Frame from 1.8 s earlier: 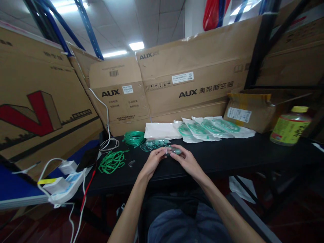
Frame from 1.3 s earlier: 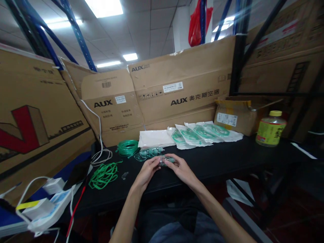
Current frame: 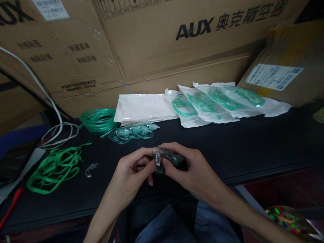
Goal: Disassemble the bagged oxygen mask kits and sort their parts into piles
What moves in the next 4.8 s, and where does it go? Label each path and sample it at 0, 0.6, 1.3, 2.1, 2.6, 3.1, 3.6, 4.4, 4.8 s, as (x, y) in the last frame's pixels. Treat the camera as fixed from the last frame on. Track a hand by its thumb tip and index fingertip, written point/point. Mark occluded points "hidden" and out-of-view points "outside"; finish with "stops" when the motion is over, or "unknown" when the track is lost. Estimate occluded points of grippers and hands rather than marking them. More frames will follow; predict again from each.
clear green oxygen mask: (168, 160) (171, 154) (171, 160) (171, 160) (168, 161) (160, 158) (162, 159) (161, 173) (157, 174)
metal nose clip: (158, 160) (161, 151) (162, 153) (164, 154) (156, 162) (147, 160) (148, 161) (147, 178) (118, 175)
left hand: (162, 161)/(162, 156) (160, 158)/(161, 158) (161, 159)/(163, 162) (159, 158)/(159, 150) (157, 169)/(160, 153) (151, 167)/(153, 156) (151, 167)/(156, 156) (149, 182)/(155, 166) (122, 180)/(124, 170)
right hand: (162, 162)/(155, 155) (165, 154)/(160, 152) (166, 157)/(161, 163) (167, 155)/(164, 164) (161, 158)/(158, 157) (160, 161)/(156, 158) (159, 161)/(158, 163) (158, 173)/(158, 176) (157, 172)/(158, 175)

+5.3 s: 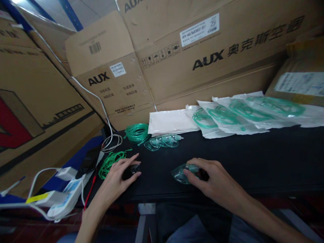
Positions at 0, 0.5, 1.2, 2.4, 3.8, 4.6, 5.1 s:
clear green oxygen mask: (184, 173) (180, 140) (175, 135) (171, 138) (176, 137) stops
white and clear packaging bag: (289, 110) (289, 110) (289, 110) (289, 110) (290, 106) (238, 86) (170, 101)
coiled green oxygen tube: (279, 107) (279, 107) (279, 107) (279, 107) hidden (231, 107) (170, 101)
clear oxygen mask with green strap: (279, 107) (279, 107) (279, 107) (279, 107) hidden hidden (168, 106)
left hand: (140, 172)/(139, 153) (162, 144)/(165, 138) (167, 139)/(169, 135) (166, 137)/(169, 137) (163, 134)/(166, 133) (211, 127)/(206, 117) (166, 106)/(168, 107)
right hand: (185, 170)/(184, 172) (186, 144)/(183, 135) (180, 136)/(174, 128) (177, 137)/(169, 134) (269, 106)/(269, 108) (240, 66)/(239, 73) (196, 102)/(190, 103)

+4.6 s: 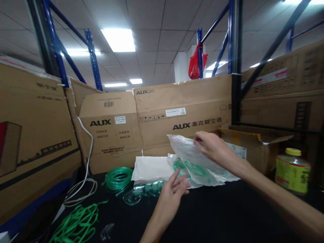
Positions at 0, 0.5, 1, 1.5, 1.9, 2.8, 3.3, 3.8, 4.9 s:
white and clear packaging bag: (195, 154) (159, 155) (155, 156) (155, 156) (155, 156) stops
coiled green oxygen tube: (195, 164) (159, 154) (154, 154) (153, 155) (154, 155) (154, 154) (155, 154) (159, 154) (166, 160)
clear oxygen mask with green strap: hidden (158, 155) (153, 155) (152, 156) (153, 156) (153, 155) (154, 155) (157, 155) (166, 160)
left hand: (184, 178)/(182, 169) (155, 157)/(156, 157) (148, 158)/(150, 157) (146, 159)/(149, 156) (148, 159)/(151, 155) (146, 158)/(149, 154) (147, 158)/(150, 154) (151, 158)/(152, 155) (144, 158)/(146, 160)
right hand: (196, 142)/(196, 145) (175, 158)/(172, 158) (177, 160)/(176, 162) (175, 166)/(174, 167) (176, 164)/(174, 160) (172, 169)/(166, 163) (172, 164)/(174, 156) (172, 164)/(172, 167) (172, 167)/(171, 161)

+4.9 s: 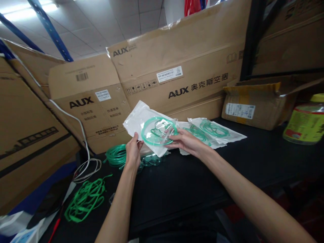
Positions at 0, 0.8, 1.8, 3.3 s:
white and clear packaging bag: (149, 128) (147, 137) (148, 139) (151, 141)
coiled green oxygen tube: (159, 131) (187, 111) (178, 112) (164, 123)
clear oxygen mask with green strap: (159, 132) (182, 110) (172, 113) (158, 127)
left hand: (137, 133)/(140, 134) (136, 138)/(138, 145) (160, 143)/(163, 138) (145, 133)/(145, 131)
right hand: (168, 138)/(166, 132) (193, 121)/(194, 113) (185, 122)/(185, 117) (175, 131)/(173, 125)

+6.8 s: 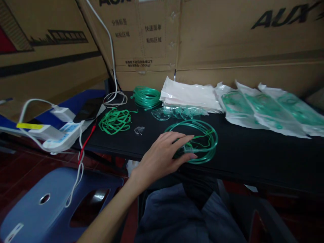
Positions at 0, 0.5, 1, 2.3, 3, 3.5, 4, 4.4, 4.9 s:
coiled green oxygen tube: (191, 141) (191, 141) (191, 140) (194, 139) (195, 140) (194, 140) (219, 145) (212, 139) (205, 141)
clear oxygen mask with green strap: (177, 149) (183, 148) (183, 149) (186, 143) (165, 133) (145, 133) (145, 133) (160, 138) (154, 142)
left hand: (196, 158)/(196, 138) (195, 158)/(196, 137) (191, 155)/(196, 141) (195, 151)/(202, 146) (176, 136)/(181, 131) (159, 134)/(157, 125) (157, 133)/(154, 125) (174, 141)/(175, 127) (203, 165)/(213, 161)

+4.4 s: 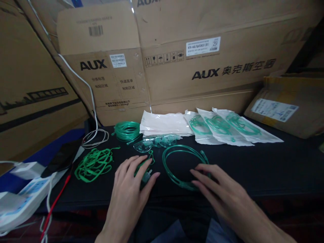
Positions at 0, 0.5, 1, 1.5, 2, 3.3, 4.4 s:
coiled green oxygen tube: (185, 167) (184, 167) (190, 172) (194, 170) (190, 171) (197, 179) (195, 178)
clear oxygen mask with green strap: (142, 175) (136, 182) stops
left hand: (155, 175)/(154, 162) (185, 195)/(192, 188) (159, 184)/(184, 183) (187, 180)/(192, 181) (172, 165)/(174, 151) (184, 156)/(183, 159) (191, 205)/(200, 202)
right hand: (199, 183)/(190, 172) (203, 159)/(204, 159) (206, 155)/(205, 158) (195, 158)/(191, 154) (196, 157)/(195, 159) (195, 157)/(193, 146) (216, 189)/(205, 172)

